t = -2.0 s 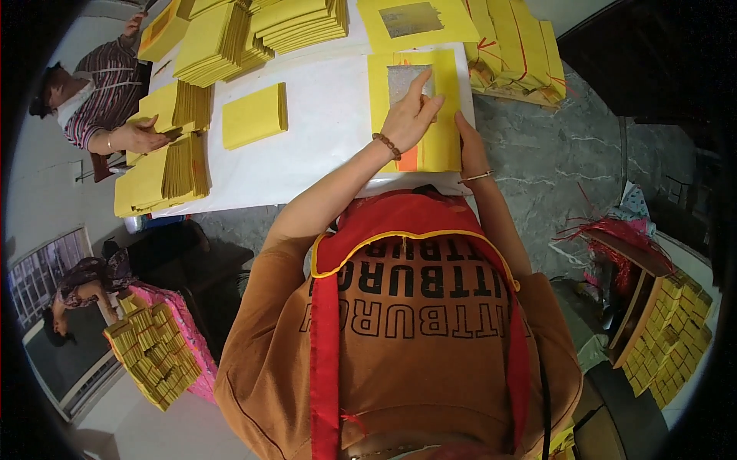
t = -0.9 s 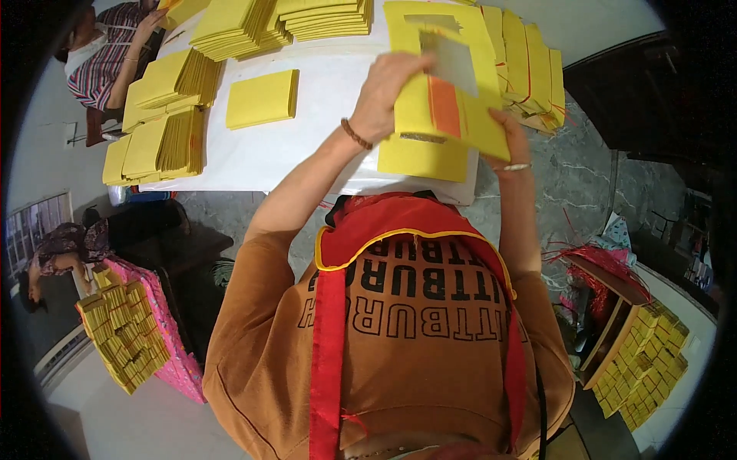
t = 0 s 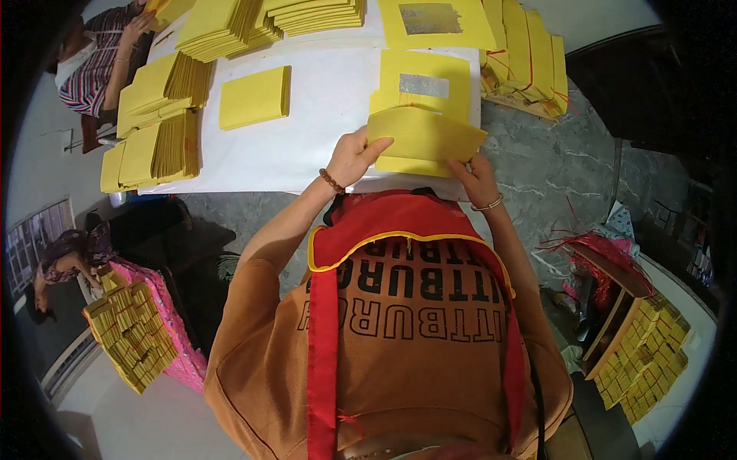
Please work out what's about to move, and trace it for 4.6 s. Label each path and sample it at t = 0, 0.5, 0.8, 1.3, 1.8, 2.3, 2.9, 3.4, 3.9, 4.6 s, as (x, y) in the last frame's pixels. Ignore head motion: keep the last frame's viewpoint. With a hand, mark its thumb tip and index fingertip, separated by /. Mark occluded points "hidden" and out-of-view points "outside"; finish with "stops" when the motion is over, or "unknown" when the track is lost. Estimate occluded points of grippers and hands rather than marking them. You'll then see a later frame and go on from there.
yellow joss paper bundle with orange stripe: (426, 135) (419, 146) (424, 165) (565, 103) (560, 108) stops
yellow sheets with silver foil patch: hidden (415, 121) (415, 121) (422, 111) (415, 105) (384, 57) (422, 98) (423, 98) (429, 117) (425, 122)
left hand: (390, 144)/(388, 136) (386, 157)/(391, 149) (391, 163)/(391, 153) (410, 174)/(424, 133) (378, 117)/(380, 114) (327, 82)/(324, 69) (403, 175)/(415, 140) (399, 173)/(414, 138) (397, 148)/(397, 146) (392, 146)/(396, 145)
right hand: (451, 162)/(449, 157) (453, 159)/(449, 153) (452, 173)/(445, 163) (566, 134)/(578, 122) (563, 141)/(577, 129) (564, 141)/(573, 131) (560, 141)/(573, 131) stops

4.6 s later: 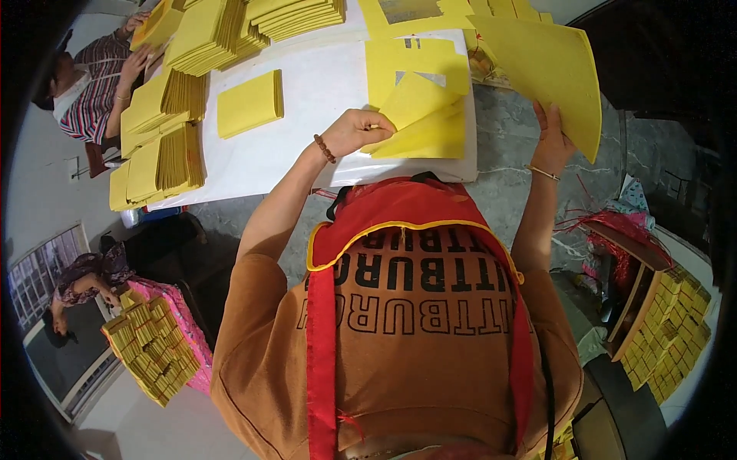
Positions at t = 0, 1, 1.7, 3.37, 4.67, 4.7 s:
yellow joss paper bundle with orange stripe: (548, 74) (553, 75) hidden (541, 70) (419, 143) (412, 131)
yellow sheets with silver foil patch: (417, 106) (380, 47) (360, 34) (409, 91) (413, 101) (413, 101)
left hand: (388, 134)/(392, 133) (346, 83)/(346, 76) (331, 67)/(330, 59) (400, 152)/(433, 140) (382, 140)/(390, 125) (384, 137)/(390, 124)

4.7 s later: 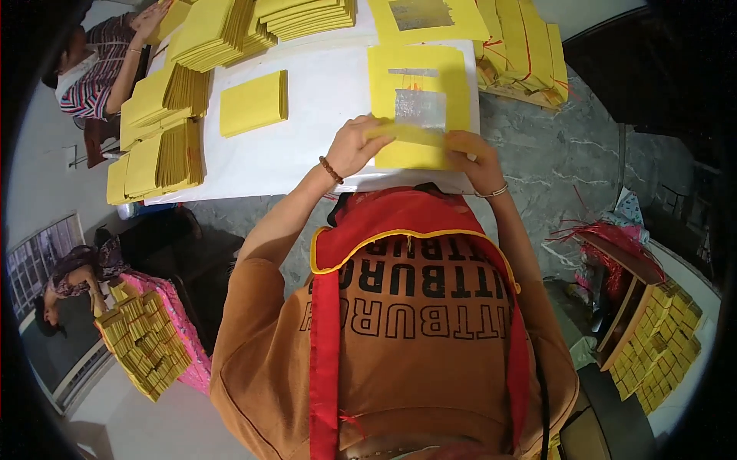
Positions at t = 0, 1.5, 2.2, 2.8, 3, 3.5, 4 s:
yellow joss paper bundle with orange stripe: (417, 140) (425, 103) (423, 101) (415, 105) (396, 91) (249, 104) (256, 98)
left hand: (389, 145)/(396, 133) (424, 110)/(423, 79) (427, 140)/(436, 106) (431, 129)/(442, 107) (408, 108)/(421, 84) (258, 117)/(265, 93) (262, 127)/(271, 98)
right hand: (450, 154)/(452, 141) (456, 120)/(464, 105) (425, 167)/(438, 135) (491, 124)/(480, 109) (520, 111)/(508, 94) (528, 125)/(510, 114) (512, 122)/(504, 114)

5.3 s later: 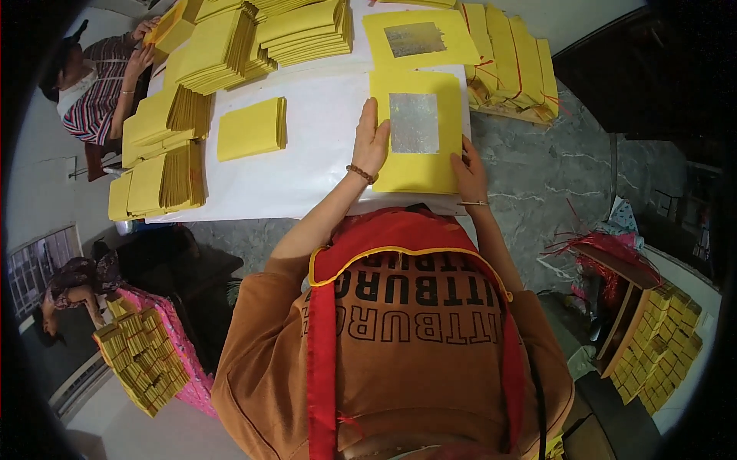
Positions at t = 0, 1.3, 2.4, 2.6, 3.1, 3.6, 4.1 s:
left hand: (386, 124)/(372, 102) (427, 127)/(419, 109) (433, 193)/(440, 143) (427, 169)/(430, 137) (429, 182)/(440, 151) (419, 173)/(440, 154) (418, 194)/(440, 166)
right hand: (452, 156)/(458, 138) (435, 155)/(435, 137) (445, 183)/(457, 145) (444, 178)/(453, 144) (457, 174)/(462, 155) (470, 166)/(470, 153) (462, 177)/(463, 160)

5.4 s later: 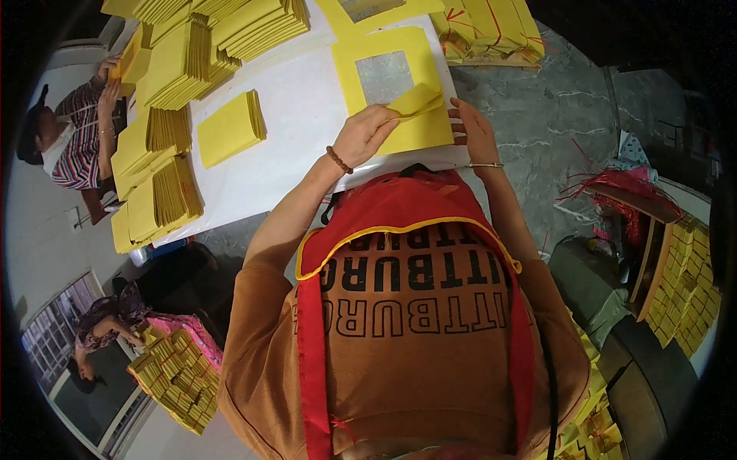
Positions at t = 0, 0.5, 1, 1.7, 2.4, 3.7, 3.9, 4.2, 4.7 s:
left hand: (394, 127)/(397, 117) (372, 115)/(378, 90) (400, 150)/(399, 113) (400, 148)/(408, 118) (389, 140)/(394, 128) (371, 127)/(370, 121) (379, 131)/(378, 124) (391, 143)/(403, 125) (383, 122)/(373, 91)
right hand: (465, 104)/(449, 102) (440, 119)/(440, 96) (442, 105)/(439, 89) (439, 109)/(442, 90) (453, 99)/(447, 91) (439, 76)/(425, 80) (434, 66)/(416, 75) (420, 67)/(409, 69) (433, 84)/(421, 74)

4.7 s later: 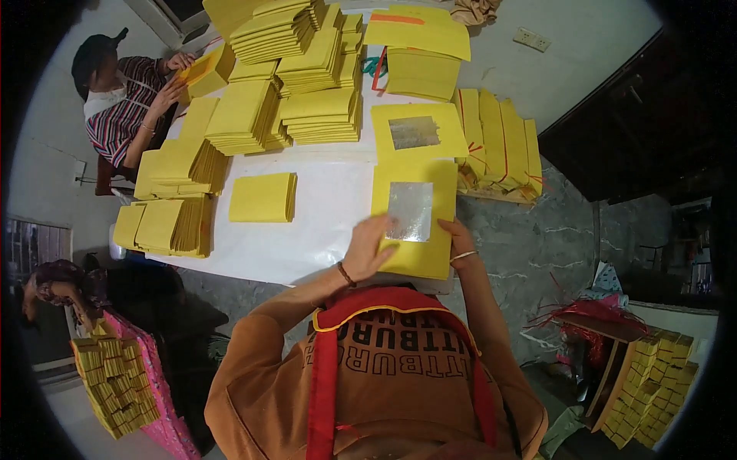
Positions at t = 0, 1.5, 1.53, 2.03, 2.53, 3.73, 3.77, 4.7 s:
yellow sheets with silver foil patch: (411, 213) (434, 233) stops
left hand: (393, 243)/(393, 217) (406, 141)/(407, 134) (406, 140)/(406, 135) (404, 142)/(398, 141) (399, 140)/(396, 138) (403, 188)/(413, 188) (404, 181)/(414, 180) (403, 153)/(402, 151)
right hand: (440, 221)/(433, 210) (452, 246)/(448, 241) (452, 247)/(448, 241) (453, 244)/(454, 233) (450, 246)/(458, 222) (456, 237)/(456, 223) (456, 238)/(458, 221) (459, 243)/(466, 222)

